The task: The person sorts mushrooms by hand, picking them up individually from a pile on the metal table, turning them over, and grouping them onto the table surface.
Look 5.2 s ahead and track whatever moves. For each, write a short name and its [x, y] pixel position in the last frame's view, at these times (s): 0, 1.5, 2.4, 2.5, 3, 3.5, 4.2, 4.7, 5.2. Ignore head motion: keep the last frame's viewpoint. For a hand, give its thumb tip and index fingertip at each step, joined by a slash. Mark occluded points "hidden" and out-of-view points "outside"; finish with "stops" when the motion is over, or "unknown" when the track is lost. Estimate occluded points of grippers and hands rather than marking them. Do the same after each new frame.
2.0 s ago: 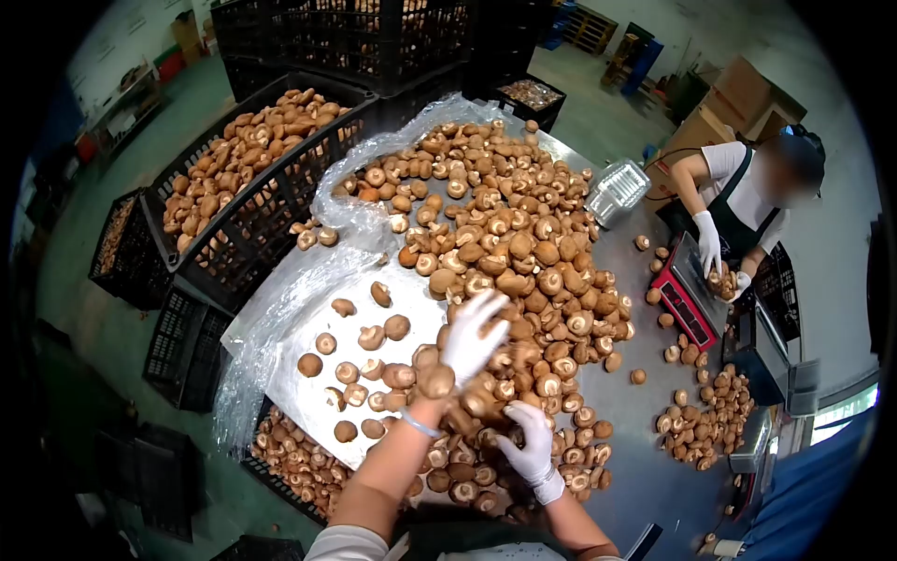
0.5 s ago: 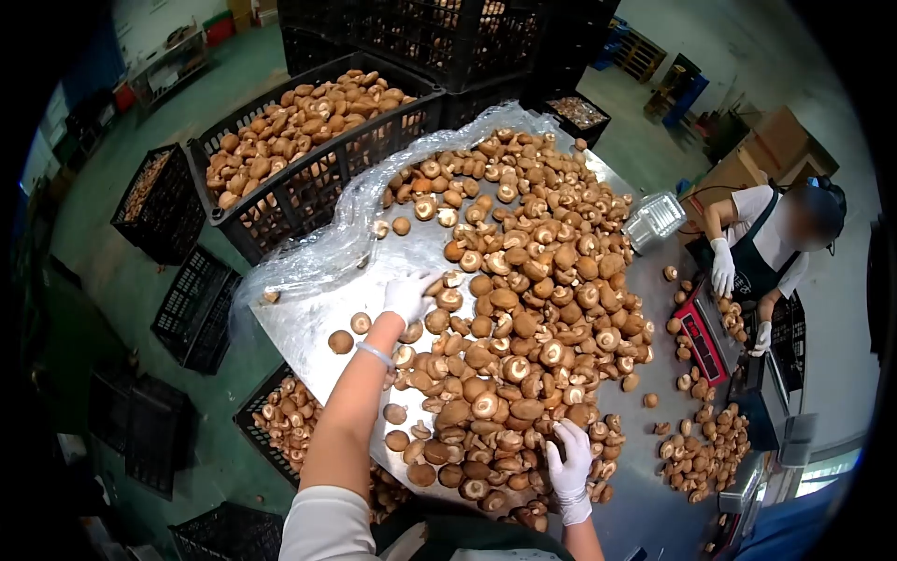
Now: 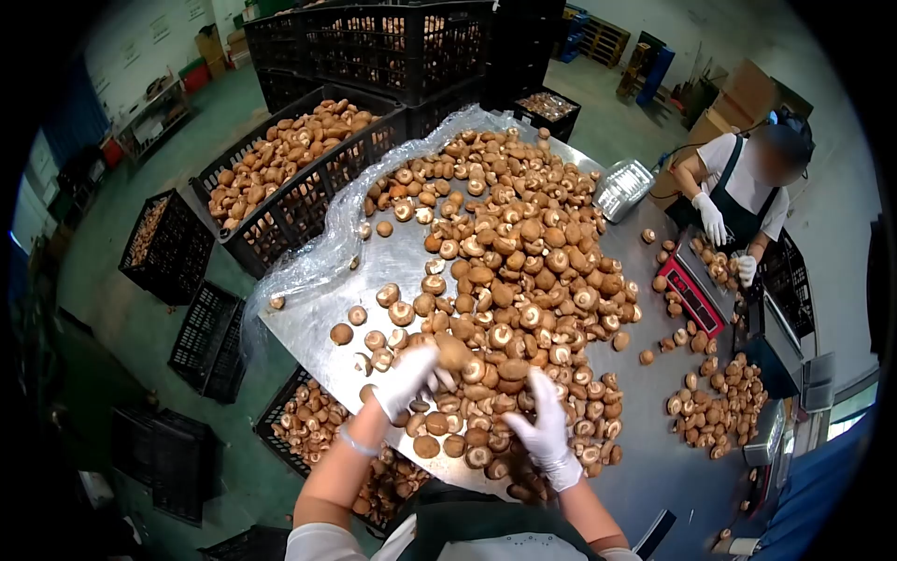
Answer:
handful of brown mushrooms: hidden [525, 444] [679, 382] [692, 383] hidden hidden hidden hidden hidden
small bunch of brown mushrooms: hidden hidden hidden hidden hidden hidden [524, 368] [542, 392] [507, 420]
left hand: [436, 348]/[448, 361] [442, 381]/[437, 363] [353, 375]/[342, 361] [347, 352]/[331, 334] [304, 373]/[280, 357] [387, 303]/[397, 286] [347, 417]/[334, 400] [461, 360]/[468, 341] [487, 414]/[488, 399]
right hand: [507, 414]/[532, 372] [546, 426]/[515, 424] [697, 383]/[687, 373] [705, 384]/[694, 374] [667, 386]/[654, 376] [630, 382]/[617, 376] [516, 377]/[526, 347] [569, 382]/[542, 369] [519, 408]/[504, 392]

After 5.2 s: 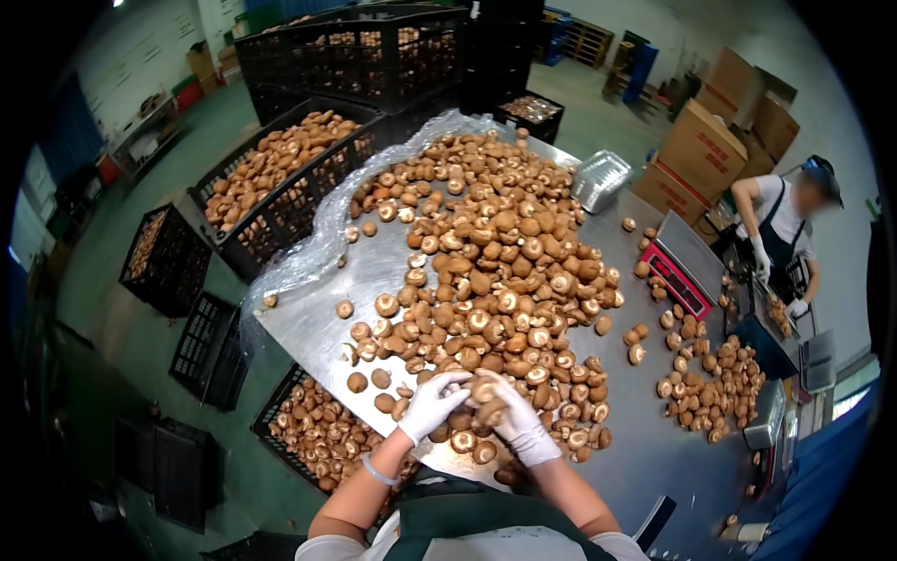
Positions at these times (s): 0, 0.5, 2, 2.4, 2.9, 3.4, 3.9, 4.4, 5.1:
brown mushroom with pale underside: [360, 332] [360, 332] [323, 339] hidden hidden hidden hidden hidden hidden
large white-stemmed mushroom: hidden hidden hidden [401, 337] [393, 331] [457, 364] [438, 429] hidden hidden
broad brown mushroom: [411, 432] [411, 432] [411, 432] [411, 432] [411, 432] [411, 432] [411, 432] [414, 430] [386, 456]
left hand: [465, 393]/[466, 379] [391, 347]/[381, 331] [317, 338]/[317, 327] [296, 398]/[294, 390] [350, 389]/[342, 376] [350, 399]/[343, 387] [332, 440]/[335, 434] [421, 438]/[405, 422] [391, 457]/[389, 448]
right hand: [495, 386]/[481, 372] [659, 352]/[640, 340] [388, 349]/[385, 335] [407, 332]/[399, 320] [393, 337]/[391, 318] [477, 356]/[454, 352] [455, 418]/[443, 415] [501, 459]/[490, 451] [442, 486]/[431, 458]

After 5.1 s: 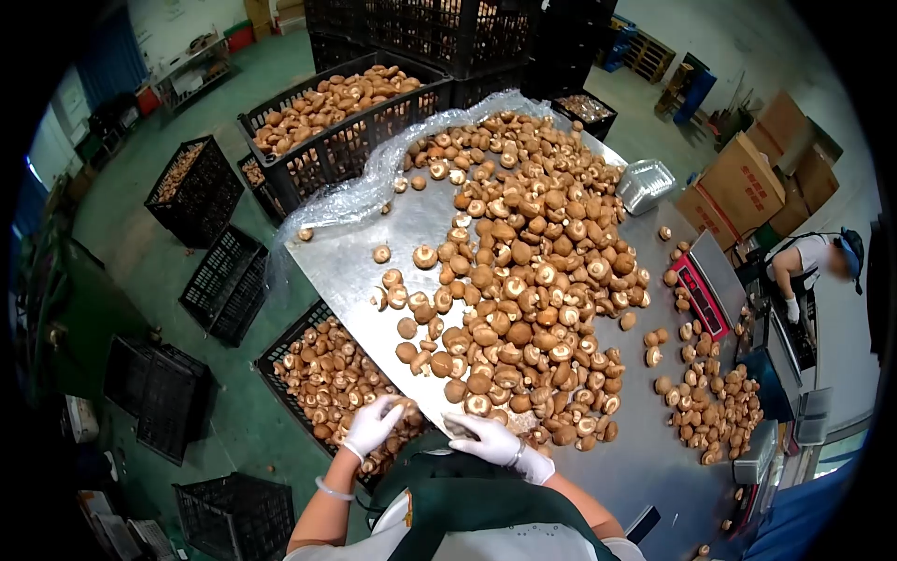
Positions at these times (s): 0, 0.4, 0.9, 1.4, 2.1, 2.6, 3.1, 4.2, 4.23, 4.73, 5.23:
large brown mushroom: hidden hidden [467, 401] [632, 380] hidden hidden hidden hidden hidden hidden hidden
left hand: [404, 408]/[402, 399] [414, 373]/[408, 360] [448, 402]/[456, 387] [422, 398]/[422, 374] [461, 381]/[464, 360] [462, 381]/[464, 362] [461, 382]/[463, 363] [466, 374]/[470, 350] [466, 374]/[470, 350] [496, 374]/[499, 350] [537, 395]/[534, 372]
right hand: [451, 445]/[445, 415] [457, 442]/[452, 420] [460, 422]/[466, 379] [652, 380]/[640, 370] [604, 359]/[624, 352] [607, 361]/[622, 356] [607, 360]/[622, 356] [608, 362]/[622, 360] [609, 362]/[623, 360] [607, 360]/[623, 357] [621, 451]/[631, 439]

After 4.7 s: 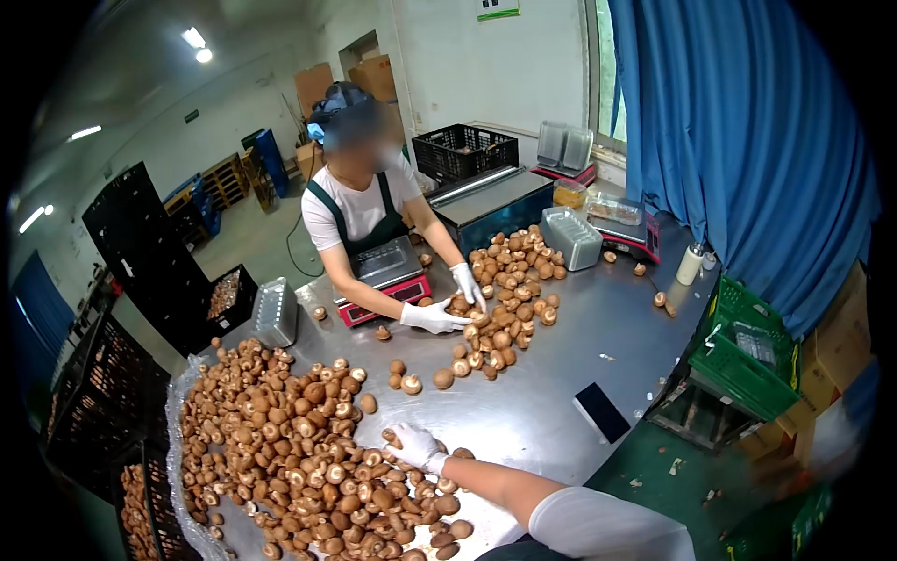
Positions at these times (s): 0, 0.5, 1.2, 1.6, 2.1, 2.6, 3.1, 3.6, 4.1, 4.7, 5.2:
broad brown mushroom: hidden hidden hidden hidden hidden hidden hidden hidden [348, 503] [349, 544] [354, 545]
left hand: [368, 550]/[348, 541] [395, 525]/[374, 522] [372, 546]/[356, 551] unknown
right hand: [388, 447]/[391, 428] [478, 459]/[470, 444] [520, 297]/[521, 294] unknown

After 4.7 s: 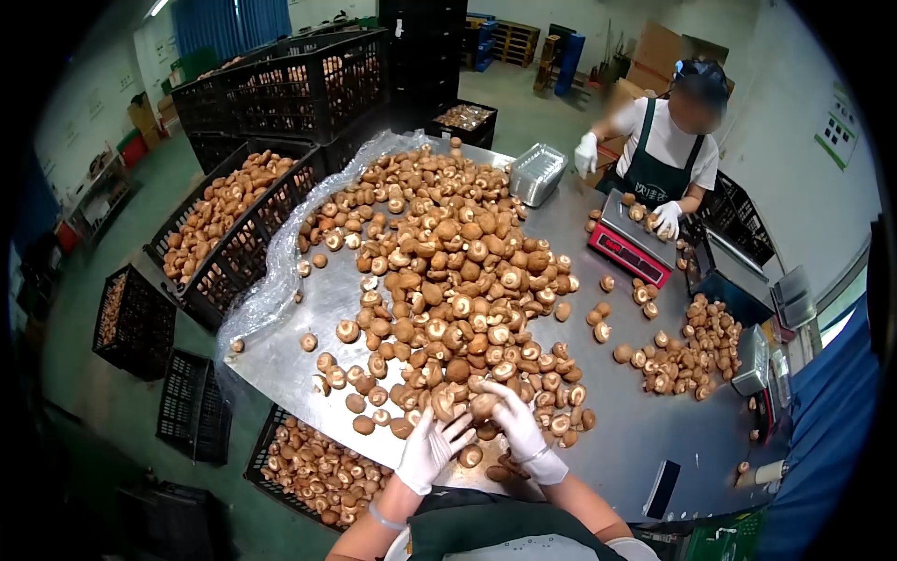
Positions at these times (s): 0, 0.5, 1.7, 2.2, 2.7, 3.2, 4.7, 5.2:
brown mushroom with pale underside: [446, 403] hidden [453, 399] [413, 462] hidden hidden hidden hidden
pair of brown mushrooms: hidden hidden hidden hidden [515, 383] [544, 389] hidden hidden
left hand: [427, 408]/[449, 400] [456, 420]/[457, 406] [453, 418]/[461, 391] [421, 476]/[411, 445] [460, 446]/[457, 424] [453, 442]/[453, 425] [429, 427]/[453, 418] [528, 423]/[549, 381]
right hand: [493, 407]/[483, 384] [483, 427]/[487, 413] [493, 427]/[497, 417] [447, 473]/[436, 448] [509, 390]/[516, 370] [566, 371]/[550, 368] [448, 459]/[447, 418] [454, 466]/[450, 441]

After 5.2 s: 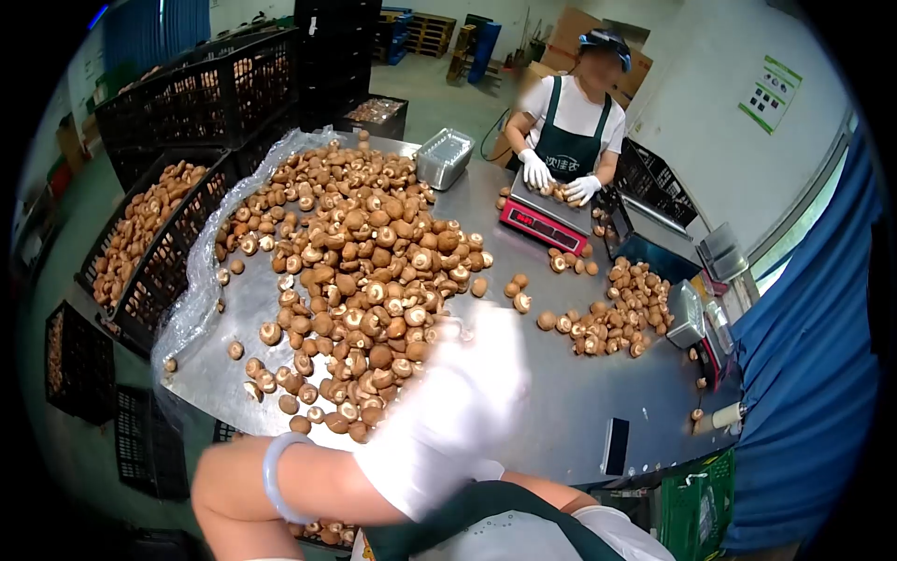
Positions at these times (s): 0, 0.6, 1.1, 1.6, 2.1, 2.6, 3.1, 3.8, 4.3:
left hand: [442, 388]/[454, 343] [529, 444]/[539, 391] [554, 402]/[581, 358] [582, 387]/[629, 335] [631, 403]/[668, 355] [573, 540]/[611, 464] [594, 444]/[634, 371] [584, 444]/[593, 378] [412, 461]/[454, 400]
right hand: [392, 451]/[383, 426] [439, 433]/[435, 403] [391, 445]/[384, 419] [521, 380]/[513, 364] [393, 436]/[389, 410] [389, 441]/[386, 415] stops

